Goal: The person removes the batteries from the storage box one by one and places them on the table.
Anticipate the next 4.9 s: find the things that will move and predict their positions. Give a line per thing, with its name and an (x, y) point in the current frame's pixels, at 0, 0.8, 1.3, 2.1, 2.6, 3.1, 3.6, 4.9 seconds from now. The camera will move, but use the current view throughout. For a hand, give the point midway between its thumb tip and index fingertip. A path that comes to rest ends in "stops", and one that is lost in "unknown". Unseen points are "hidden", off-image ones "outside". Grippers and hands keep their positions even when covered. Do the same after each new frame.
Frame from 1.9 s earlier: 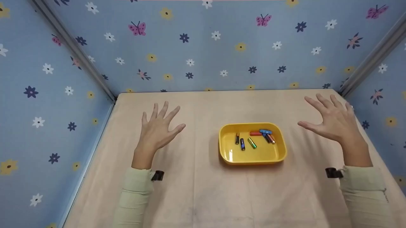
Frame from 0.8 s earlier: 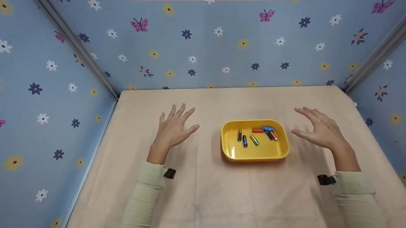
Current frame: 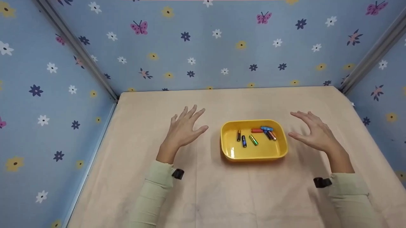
right hand: (285, 121) (279, 127) (278, 131) (276, 137) stops

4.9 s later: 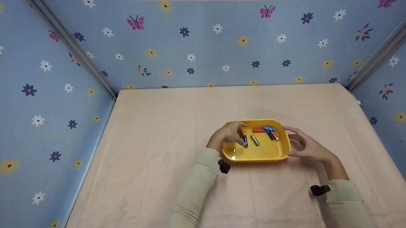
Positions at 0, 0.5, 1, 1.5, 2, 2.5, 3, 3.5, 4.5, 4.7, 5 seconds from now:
black and copper battery: (242, 135) (245, 136) (246, 138) (247, 138) (247, 138) (246, 138) (246, 138) (247, 136) (245, 135) (241, 136) (231, 136)
left hand: (242, 132) (244, 133) (244, 135) (244, 136) (243, 137) (243, 137) (243, 136) (244, 135) (241, 134) (237, 135) (228, 135)

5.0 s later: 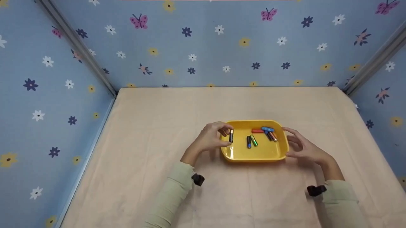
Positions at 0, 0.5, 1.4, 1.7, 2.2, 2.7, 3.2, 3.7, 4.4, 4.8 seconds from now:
black and copper battery: (231, 136) (212, 139) (193, 144) (194, 146) stops
left hand: (228, 135) (208, 137) (189, 142) (190, 144) (190, 145) (190, 145) (189, 138) (196, 136) (209, 132) (216, 130)

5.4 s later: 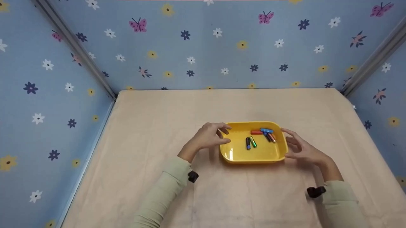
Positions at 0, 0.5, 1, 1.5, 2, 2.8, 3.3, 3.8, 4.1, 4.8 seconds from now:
left hand: (226, 133) (232, 134) (235, 133) (240, 135) (243, 138) (245, 139) (244, 141) stops

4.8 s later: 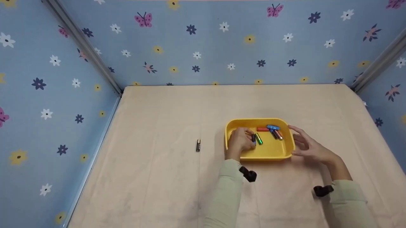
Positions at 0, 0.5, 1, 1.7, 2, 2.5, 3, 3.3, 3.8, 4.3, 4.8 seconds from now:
black and blue battery: (254, 139) (254, 139) (254, 137) (257, 133) (255, 132) (251, 130) (242, 127) (234, 127) (214, 128) (202, 132) (194, 135)
left hand: (250, 139) (251, 138) (251, 136) (252, 132) (251, 131) (247, 128) (238, 126) (230, 125) (211, 125) (197, 129) (190, 132)

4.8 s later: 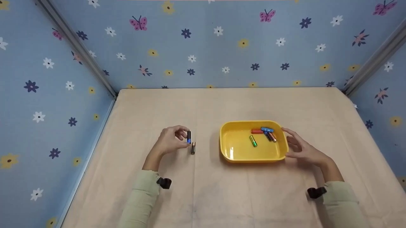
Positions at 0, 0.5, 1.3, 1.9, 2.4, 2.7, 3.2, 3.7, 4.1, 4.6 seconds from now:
black and blue battery: (188, 137) (188, 144) (188, 148) stops
left hand: (185, 135) (182, 142) (183, 145) (185, 145) (186, 145) (186, 144) (183, 137) (188, 133) (194, 129) (206, 128)

